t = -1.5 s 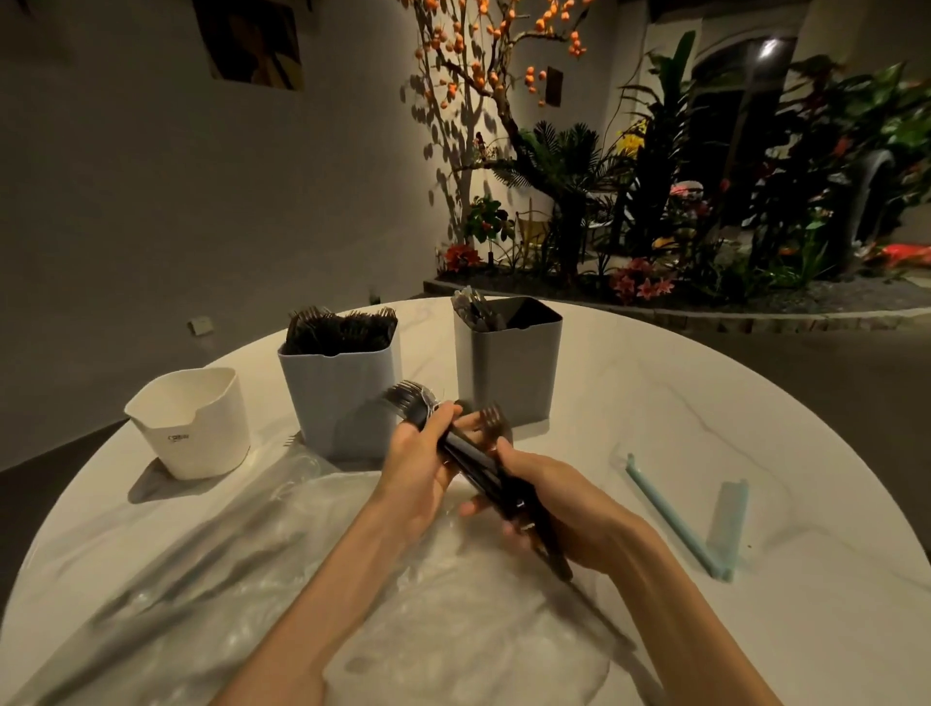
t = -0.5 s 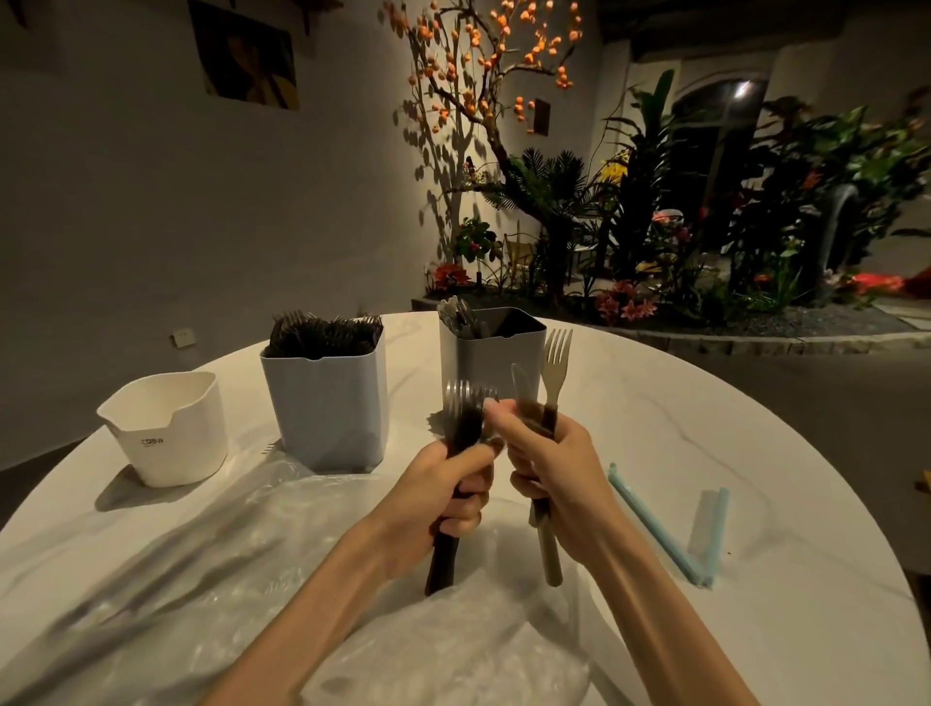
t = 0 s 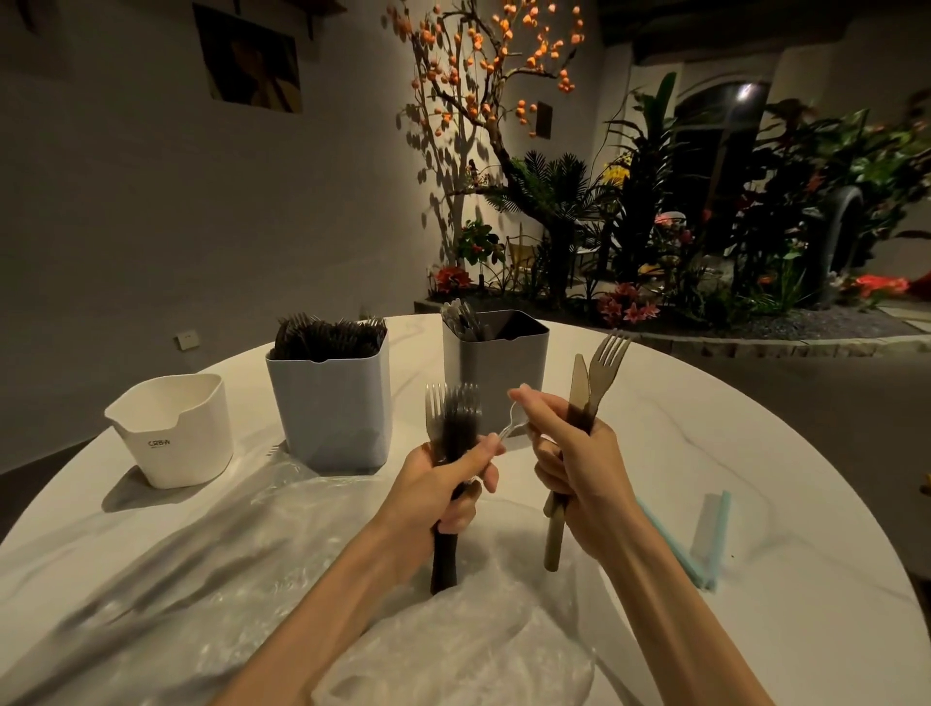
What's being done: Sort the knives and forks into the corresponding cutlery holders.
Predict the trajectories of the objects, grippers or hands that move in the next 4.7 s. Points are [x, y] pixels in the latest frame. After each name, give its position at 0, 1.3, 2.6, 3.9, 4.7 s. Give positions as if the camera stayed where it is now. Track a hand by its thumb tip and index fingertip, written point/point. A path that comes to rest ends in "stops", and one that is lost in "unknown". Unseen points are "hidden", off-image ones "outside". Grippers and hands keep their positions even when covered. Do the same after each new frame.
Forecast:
bunch of black plastic forks: [451, 483] [20, 481] [460, 470] [441, 470] [332, 358]
dark plastic fork: [585, 422] [192, 317] [550, 400] [458, 405] [326, 295]
grey plastic knife: [566, 463] [213, 374] [544, 469] [492, 455] [472, 254]
small clear plastic spoon: [512, 419] [140, 349] hidden hidden hidden
left hand: [496, 442]/[505, 459] [34, 426]/[76, 422] [499, 432]/[506, 459] [474, 410]/[465, 453] [352, 300]/[355, 341]
right hand: [522, 394]/[513, 404] [120, 316]/[153, 326] [492, 388]/[492, 417] [475, 411]/[471, 433] [474, 208]/[473, 217]

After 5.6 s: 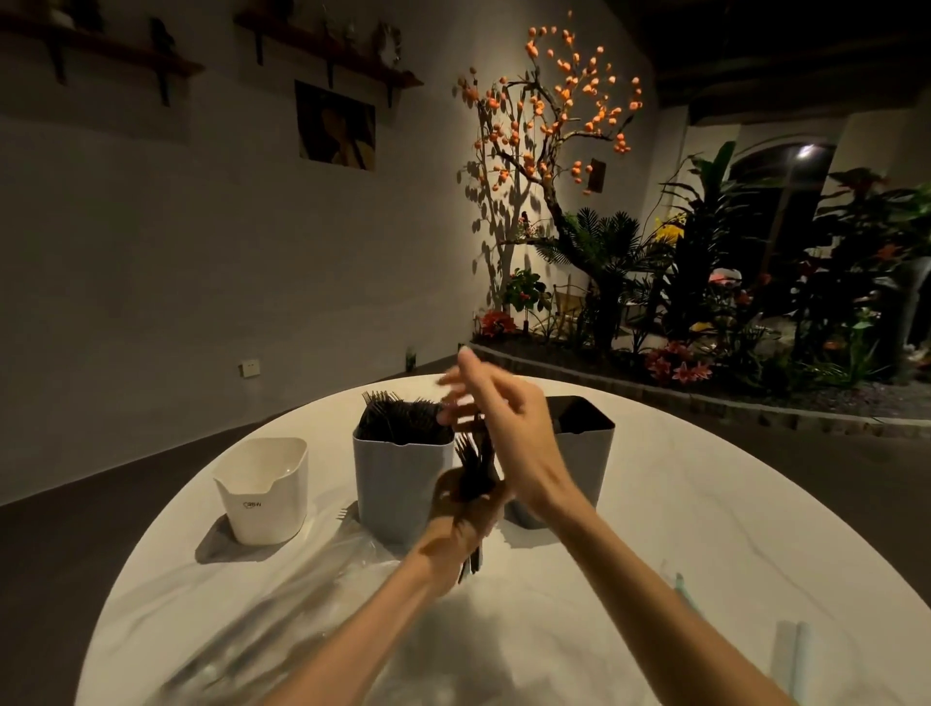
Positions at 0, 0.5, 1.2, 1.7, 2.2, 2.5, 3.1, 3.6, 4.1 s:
bunch of black plastic forks: [474, 495] [479, 506] [486, 320] [433, 344] [424, 333] [400, 372] [396, 411] hidden hidden
right hand: [464, 361]/[442, 375] [454, 438]/[472, 426] [463, 225]/[480, 254] [416, 281]/[432, 293] [411, 249]/[432, 285] [361, 334]/[391, 347] [376, 364]/[398, 400] [373, 391]/[367, 374] [448, 295]/[433, 316]

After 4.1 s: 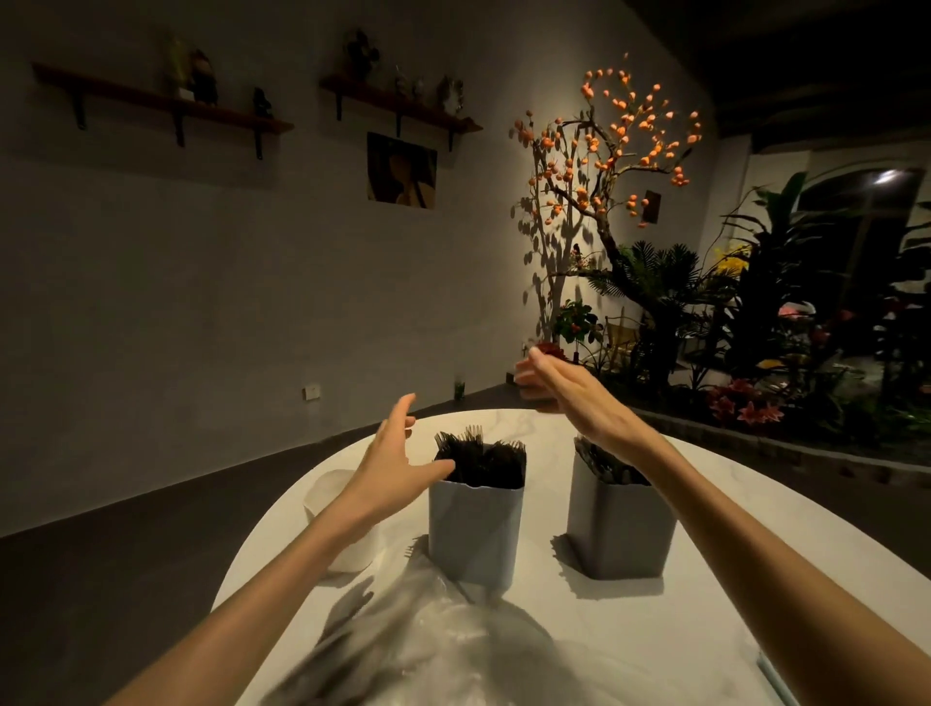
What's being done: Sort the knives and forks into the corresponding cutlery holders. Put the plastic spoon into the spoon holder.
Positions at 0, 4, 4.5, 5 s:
translucent plastic bag: [436, 648] outside outside outside
left hand: [454, 462]/[417, 394] [320, 649]/[334, 620] [342, 642]/[363, 613] [357, 628]/[371, 615]

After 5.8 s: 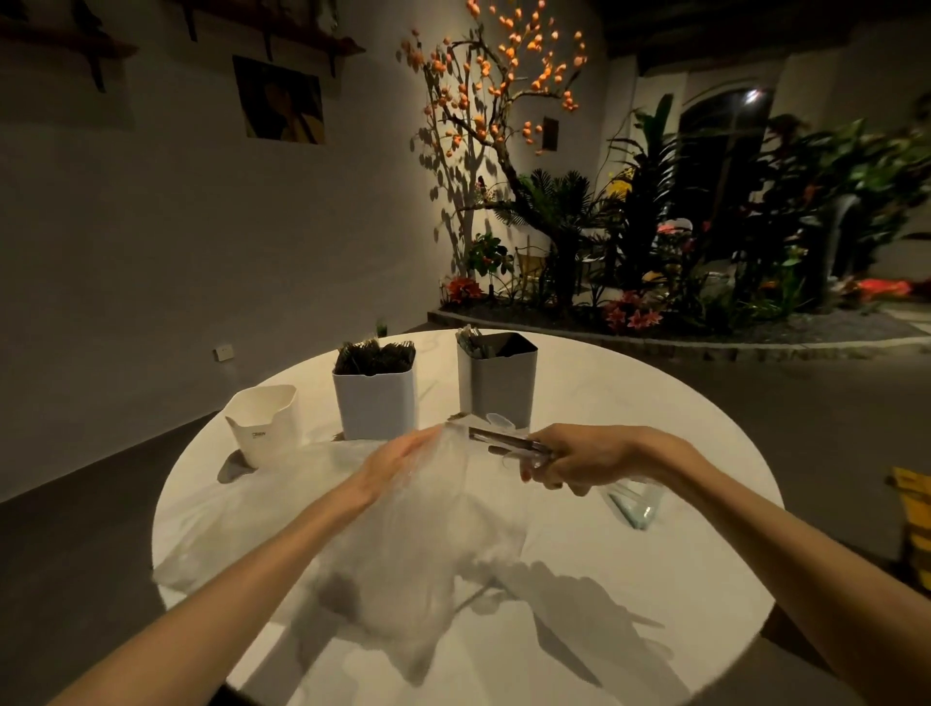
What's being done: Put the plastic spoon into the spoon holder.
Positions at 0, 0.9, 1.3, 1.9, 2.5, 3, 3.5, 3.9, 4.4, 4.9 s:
bunch of grey plastic knives: [516, 444] [469, 477] [452, 466] [454, 476] [453, 480] [459, 483] [465, 492] [470, 516] stops
bunch of clear plastic spoons: [506, 429] [470, 452] [461, 479] [443, 501] [445, 502] [505, 448] [519, 442] [515, 442] [520, 445] [501, 432]
left hand: [442, 436]/[450, 440] [478, 452]/[483, 466] [458, 448]/[472, 452] [447, 466]/[458, 447] [440, 451]/[452, 443] [453, 457]/[460, 449] [456, 455]/[457, 480] [447, 478]/[452, 481] [505, 528]/[500, 519] [471, 458]/[475, 453]
right hand: [541, 472]/[529, 481] [446, 492]/[437, 488] [463, 446]/[445, 467] [461, 472]/[483, 480] [482, 468]/[487, 486] [494, 445]/[479, 441] [509, 441]/[483, 448] [492, 442]/[486, 468] [510, 452]/[494, 463] [467, 431]/[459, 443]

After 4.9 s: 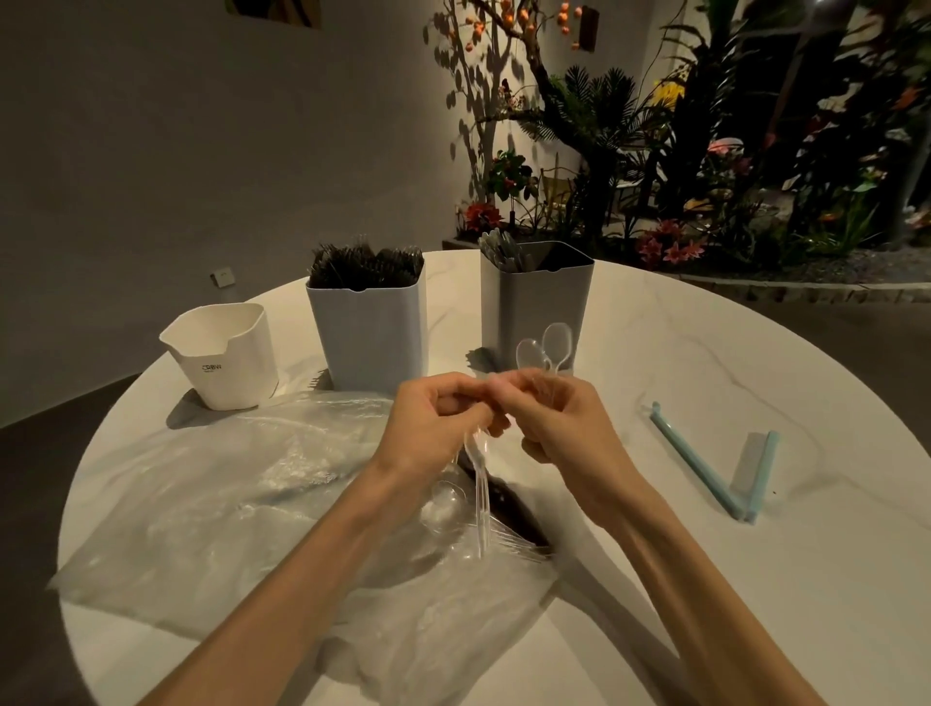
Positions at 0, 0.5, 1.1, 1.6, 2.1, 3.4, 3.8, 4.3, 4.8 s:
bunch of clear plastic spoons: [544, 376] [515, 437] [482, 506] [494, 413] [525, 390] [555, 396] [538, 401] [588, 392] [537, 392]
left hand: [496, 411]/[501, 404] [432, 470]/[411, 501] [426, 578]/[406, 544] [428, 417]/[461, 426] [428, 390]/[445, 391] [469, 472]/[466, 482] [475, 393]/[478, 408] [493, 437]/[493, 434] [490, 457]/[470, 369]
right hand: [492, 373]/[479, 389] [423, 556]/[502, 550] [446, 560]/[487, 521] [465, 430]/[472, 469] [497, 374]/[489, 417] [530, 381]/[534, 428] [482, 400]/[490, 434] [522, 369]/[515, 388] [509, 372]/[494, 418]

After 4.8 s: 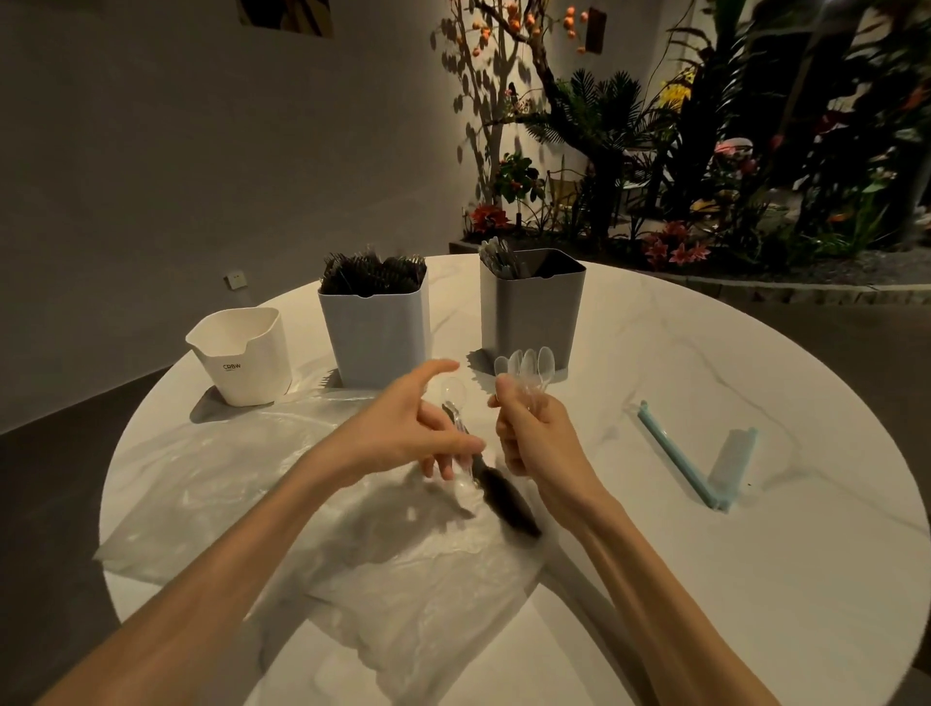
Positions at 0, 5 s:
left hand: [482, 448]/[466, 369] [215, 227]/[192, 241]
right hand: [500, 372]/[487, 413] [186, 281]/[195, 291]

